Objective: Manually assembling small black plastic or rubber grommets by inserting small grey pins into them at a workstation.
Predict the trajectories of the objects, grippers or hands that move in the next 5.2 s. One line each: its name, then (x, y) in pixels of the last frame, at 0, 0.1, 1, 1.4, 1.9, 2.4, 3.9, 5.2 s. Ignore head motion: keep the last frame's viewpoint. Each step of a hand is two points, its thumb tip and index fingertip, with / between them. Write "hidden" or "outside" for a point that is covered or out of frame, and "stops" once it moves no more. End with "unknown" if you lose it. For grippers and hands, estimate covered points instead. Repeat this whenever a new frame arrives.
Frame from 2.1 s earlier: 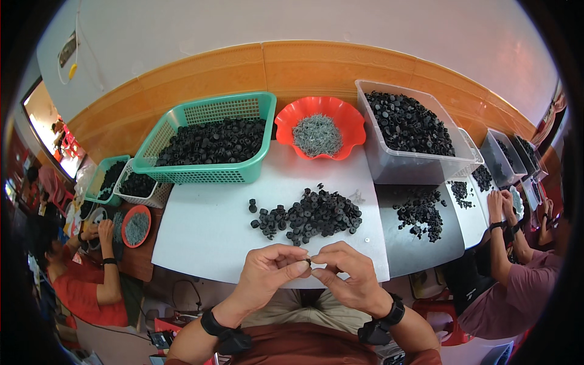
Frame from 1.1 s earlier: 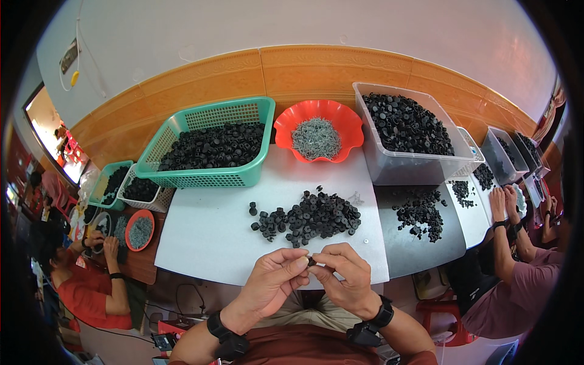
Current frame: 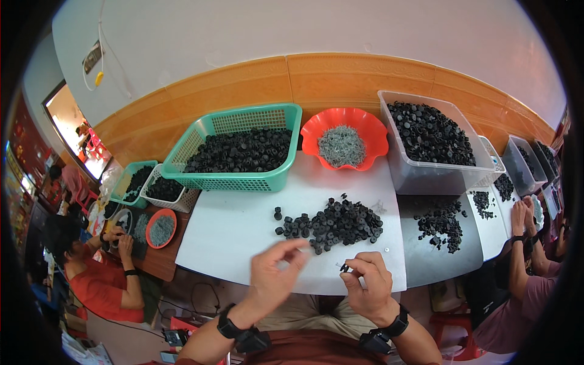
black grommet with grey pin: (345, 268) (347, 268) (345, 274) (344, 271) (331, 269) (317, 268) (324, 269) (330, 276)
black round grommet cap: (279, 231) (279, 231) (280, 235) (284, 241) (295, 252) (304, 260) (321, 266) (327, 274)
left hand: (308, 255)/(307, 242) (284, 237)/(283, 228) (281, 241)/(283, 231) (283, 248)/(286, 238) (285, 253)/(292, 244) (292, 260)/(301, 251) (314, 269)/(322, 258) (321, 278)/(329, 269)
right hand: (338, 273)/(347, 262) (341, 272)/(350, 262) (339, 278)/(347, 267) (339, 276)/(347, 264) (328, 275)/(334, 263) (316, 273)/(320, 261) (326, 273)/(328, 262) (329, 278)/(333, 272)

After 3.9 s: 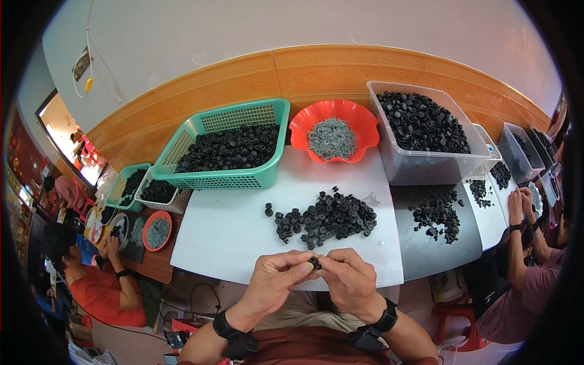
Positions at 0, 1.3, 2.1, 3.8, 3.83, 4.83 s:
black grommet with grey pin: (317, 265) (323, 272) (324, 288) hidden hidden hidden
left hand: (306, 266)/(314, 254) (314, 274)/(322, 264) (315, 288)/(310, 280) (237, 204)/(233, 195) (240, 208)/(237, 198) (273, 217)/(271, 201)
right hand: (319, 269)/(320, 258) (323, 274)/(326, 267) (320, 291)/(315, 275) outside outside/(277, 364) outside

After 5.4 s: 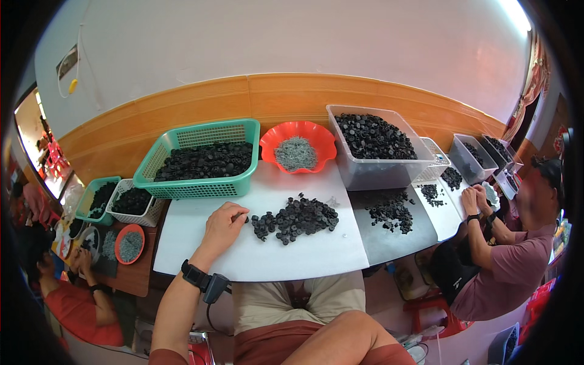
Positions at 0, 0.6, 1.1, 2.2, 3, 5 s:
black round grommet: (245, 220) (244, 223) (245, 222) hidden (267, 252) (315, 271)
small grey pin: hidden hidden hidden (343, 210) (296, 261) (313, 273)
left hand: (243, 217)/(246, 213) (243, 219)/(246, 215) (243, 219)/(245, 216) (241, 226)/(241, 221) (266, 259)/(266, 250) (302, 275)/(305, 269)
right hand: outside (325, 237)/(319, 230) (341, 209)/(334, 204) (347, 213)/(347, 209) (301, 266)/(300, 259) (311, 281)/(309, 265)

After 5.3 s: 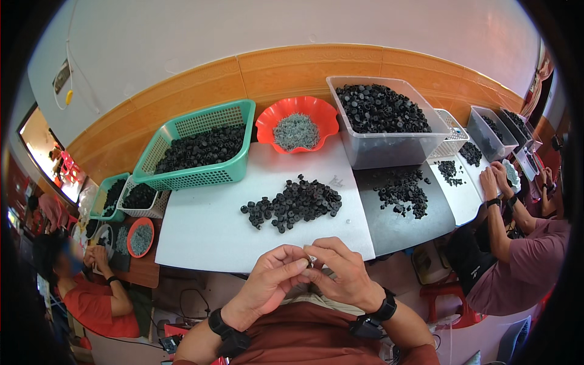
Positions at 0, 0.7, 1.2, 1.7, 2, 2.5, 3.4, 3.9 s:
black round grommet: (309, 263) (310, 256) (311, 255) (317, 249) (319, 253) (317, 255) (318, 251) (305, 253)
small grey pin: (311, 260) (309, 252) (310, 250) (312, 248) (314, 251) (312, 253) (313, 249) (299, 251)
black round grommet cap: (244, 209) (244, 209) (244, 209) (244, 209) (244, 209) (237, 214) (240, 220) (265, 239)
left hand: (300, 261)/(304, 256) (300, 254)/(306, 247) (299, 255)/(302, 247) (244, 218)/(239, 206) (244, 209)/(240, 200) (246, 217)/(245, 209) (244, 227)/(245, 214) (262, 244)/(267, 231)
right hand: (306, 270)/(306, 250) (309, 263)/(309, 243) (309, 261)/(312, 249) (313, 253)/(318, 243) (316, 258)/(321, 247) (314, 260)/(318, 248) (317, 255)/(320, 244) (305, 257)/(306, 246)

